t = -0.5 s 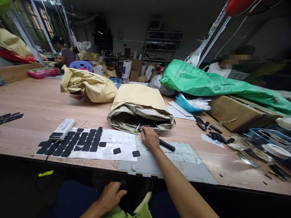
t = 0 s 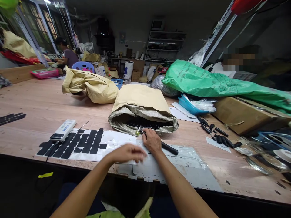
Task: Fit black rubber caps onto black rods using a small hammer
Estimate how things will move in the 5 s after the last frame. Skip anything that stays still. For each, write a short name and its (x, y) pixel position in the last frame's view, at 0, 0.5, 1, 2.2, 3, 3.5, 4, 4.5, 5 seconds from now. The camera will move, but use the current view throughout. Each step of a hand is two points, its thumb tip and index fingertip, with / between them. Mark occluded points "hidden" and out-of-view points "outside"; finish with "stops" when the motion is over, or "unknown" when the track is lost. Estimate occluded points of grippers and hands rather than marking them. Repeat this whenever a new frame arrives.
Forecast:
small hammer with black handle: (157, 142) (158, 142) (158, 142) (149, 157) (158, 142) stops
black rod: hidden hidden (128, 147) (128, 147) (128, 147) (132, 171) hidden hidden hidden
left hand: (143, 155)/(146, 155) (129, 123)/(130, 121) (128, 149)/(128, 146) (127, 151)/(127, 147) (127, 149)/(127, 147) (130, 172)/(131, 171) (129, 214)/(133, 203) (132, 122)/(130, 124) (128, 131)/(128, 132)
right hand: (144, 134)/(143, 132) (144, 134)/(143, 132) (144, 134)/(143, 132) (135, 146)/(131, 143) (145, 133)/(143, 130) stops

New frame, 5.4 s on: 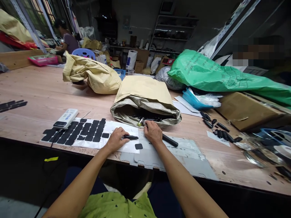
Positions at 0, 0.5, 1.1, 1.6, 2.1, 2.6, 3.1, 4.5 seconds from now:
small hammer with black handle: (159, 134) (158, 134) (158, 136) (150, 147) stops
right hand: (146, 126)/(145, 123) (146, 126)/(145, 123) (145, 127)/(142, 124) (137, 136)/(133, 131) stops

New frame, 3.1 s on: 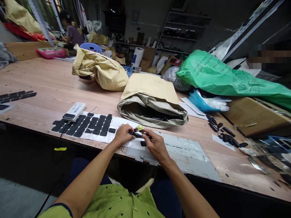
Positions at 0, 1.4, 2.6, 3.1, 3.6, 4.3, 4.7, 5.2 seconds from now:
small hammer with black handle: (157, 145) (156, 145) (166, 137) stops
black rod: (135, 134) (135, 135) (136, 134) (144, 167) hidden hidden hidden hidden
black rod: hidden hidden hidden hidden hidden hidden (137, 125) (135, 132)
left hand: (134, 137)/(135, 133) (135, 137)/(135, 134) (135, 136)/(135, 134) (139, 166)/(143, 164) unknown
right hand: (144, 135)/(141, 130) (143, 135)/(140, 130) (154, 127)/(151, 123) stops

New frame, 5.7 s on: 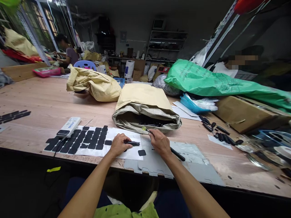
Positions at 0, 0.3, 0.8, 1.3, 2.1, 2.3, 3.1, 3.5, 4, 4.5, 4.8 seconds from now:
small hammer with black handle: (164, 144) (157, 155) (156, 158) (163, 152) (161, 141) stops
black rod: (132, 143) (132, 143) (132, 142) (133, 144) (148, 186) hidden hidden hidden hidden hidden hidden
left hand: (132, 145)/(131, 142) (132, 146)/(131, 142) (131, 145)/(131, 143) (131, 145)/(131, 143) (142, 183)/(144, 181) unknown
right hand: (150, 133)/(148, 130) (143, 141)/(140, 138) (141, 144)/(137, 141) (148, 140)/(145, 136) (148, 134)/(147, 131) stops

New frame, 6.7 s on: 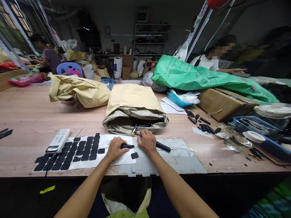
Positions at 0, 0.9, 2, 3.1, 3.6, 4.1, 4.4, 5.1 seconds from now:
small hammer with black handle: (152, 140) (148, 164) (146, 162) (154, 144) (156, 144) (155, 145) (155, 144) (149, 154)
black rod: (127, 146) (126, 147) (128, 146) (134, 194) hidden hidden hidden hidden
left hand: (128, 148)/(127, 145) (126, 149)/(127, 147) (125, 149)/(127, 147) (130, 196)/(133, 193) (136, 130)/(137, 130) (126, 123)/(126, 122) (126, 147)/(127, 145) (128, 148)/(127, 146)
right hand: (140, 136)/(140, 134) (137, 154)/(136, 150) (139, 152)/(136, 143) (145, 138)/(142, 132) (145, 138)/(143, 132) (146, 138)/(143, 132) (146, 138)/(143, 132) (141, 145)/(138, 138)

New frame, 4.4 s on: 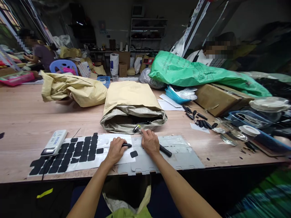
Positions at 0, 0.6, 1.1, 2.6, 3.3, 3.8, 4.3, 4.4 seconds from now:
small hammer with black handle: (154, 142) (149, 152) (143, 163) (155, 141) stops
black rod: (126, 145) (126, 145) (125, 146) (131, 188) hidden hidden hidden hidden
black rod: hidden hidden hidden hidden hidden (127, 122) (124, 143) (124, 143)
left hand: (125, 146)/(126, 144) (127, 147)/(126, 145) (126, 147)/(126, 146) (131, 196)/(132, 190) (132, 121)/(131, 122) (127, 125)/(126, 125) (123, 145)/(124, 142) (123, 145)/(123, 141)
right hand: (144, 136)/(141, 130) (140, 143)/(137, 137) (134, 154)/(130, 145) (145, 135)/(144, 131) stops

